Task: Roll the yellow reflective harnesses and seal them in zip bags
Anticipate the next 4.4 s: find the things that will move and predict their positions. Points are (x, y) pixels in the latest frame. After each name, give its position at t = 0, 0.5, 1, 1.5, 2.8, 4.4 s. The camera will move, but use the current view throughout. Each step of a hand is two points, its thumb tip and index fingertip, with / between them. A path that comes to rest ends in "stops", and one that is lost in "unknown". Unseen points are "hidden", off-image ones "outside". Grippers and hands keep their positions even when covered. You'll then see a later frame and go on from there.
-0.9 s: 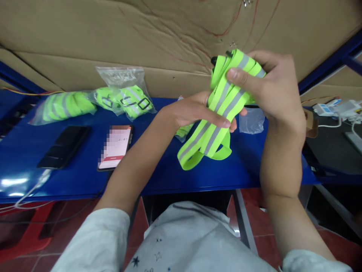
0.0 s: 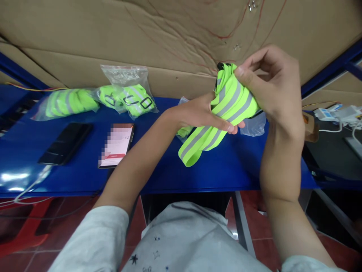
yellow reflective harness: (231, 102) (220, 103) (237, 86) (224, 94) (217, 76) (209, 73)
left hand: (238, 134)/(243, 126) (237, 119)/(239, 116) (235, 127)/(232, 122) (216, 123)/(218, 123) (228, 88)/(213, 67) (210, 88)/(209, 74)
right hand: (235, 63)/(240, 75) (213, 98)/(213, 86) (235, 63)/(234, 87) (224, 64)/(219, 87) (230, 52)/(213, 73) unknown

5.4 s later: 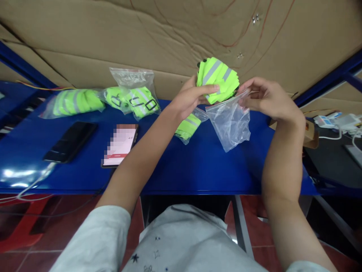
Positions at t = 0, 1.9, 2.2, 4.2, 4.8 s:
yellow reflective harness: (218, 79) (236, 90) (222, 71) (209, 74) (213, 94)
clear zip bag: (230, 121) (303, 78) (279, 61) (213, 70) (211, 91)
left hand: (218, 88)/(216, 79) (233, 89)/(236, 92) (222, 75)/(224, 74) unknown
right hand: (239, 104)/(239, 93) (239, 76)/(223, 82) (227, 104)/(231, 112) (206, 92)/(207, 99) (214, 90)/(222, 107)

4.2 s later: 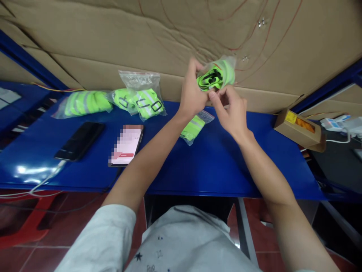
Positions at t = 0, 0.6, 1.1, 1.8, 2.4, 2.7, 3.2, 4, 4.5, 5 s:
yellow reflective harness: (215, 76) (218, 96) (216, 112) (219, 100) (226, 109) (221, 111) (223, 110) (223, 109) (249, 108) (238, 108)
clear zip bag: (221, 73) (220, 93) (217, 106) (221, 89) (232, 92) (230, 90) (231, 90) (232, 87) (253, 93) (244, 91)
right hand: (211, 94)/(213, 101) (219, 92)/(227, 108) (211, 110)/(213, 96) (236, 99)/(236, 78) (252, 83)/(259, 79) (269, 79)/(269, 76) (264, 72)/(266, 78) (276, 78)/(273, 75) (275, 63)/(282, 71) (282, 62)/(287, 73)

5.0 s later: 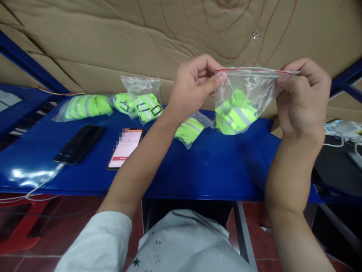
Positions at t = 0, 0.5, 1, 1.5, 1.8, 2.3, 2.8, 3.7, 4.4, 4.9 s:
yellow reflective harness: (235, 114) (235, 119) (237, 122) (229, 127) (223, 127) (221, 126) (220, 127) (224, 125) (218, 127) (217, 125)
clear zip bag: (240, 98) (241, 105) (242, 111) (233, 117) (228, 117) (225, 119) (225, 118) (228, 116) (228, 121) (225, 120)
left hand: (235, 75)/(223, 82) (243, 84)/(235, 89) (248, 92)/(240, 96) (246, 98)/(238, 101) (242, 98)/(238, 102) (236, 99)/(234, 104) (242, 95)/(236, 102) (231, 100)/(228, 102) (233, 102)/(227, 100) (235, 104)/(233, 101)
right hand: (274, 73)/(279, 83) (268, 78)/(276, 84) (262, 81)/(270, 86) (243, 103)/(249, 97) (238, 104)/(243, 99) (232, 107)/(237, 101) (242, 95)/(241, 100) (245, 101)/(253, 98) (244, 119)/(244, 117) (238, 119)/(240, 123)

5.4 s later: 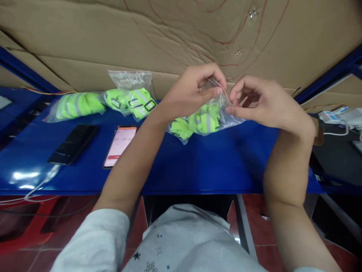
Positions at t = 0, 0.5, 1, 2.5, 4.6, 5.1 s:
yellow reflective harness: (205, 119) (206, 122) (219, 134) (218, 135) (222, 139) (222, 133)
clear zip bag: (214, 113) (216, 117) (225, 130) (225, 132) (229, 136) (229, 125)
left hand: (230, 92)/(227, 92) (228, 98)/(227, 98) (222, 115)/(226, 114) (224, 111)/(224, 117) (239, 123)/(241, 126) (209, 100)/(213, 102)
right hand: (222, 114)/(231, 104) (227, 113)/(231, 113) (222, 118)/(230, 117) (227, 120)/(229, 122) (249, 122)/(241, 123) (247, 115)/(240, 115)

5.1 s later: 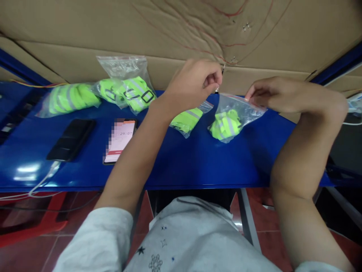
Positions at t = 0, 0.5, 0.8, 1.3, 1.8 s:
yellow reflective harness: (226, 125) (249, 114) stops
clear zip bag: (234, 116) (251, 110) stops
bagged yellow harness: (187, 119) (192, 116) (197, 114) (198, 114) (195, 124)
left hand: (213, 88)/(217, 90) (201, 125)/(205, 96) (203, 126)/(202, 92) (202, 127)/(197, 101) (198, 117)/(205, 113)
right hand: (255, 104)/(247, 105) (269, 93)/(268, 95) (222, 98)/(218, 95) (209, 123)/(211, 103) (211, 138)/(212, 111)

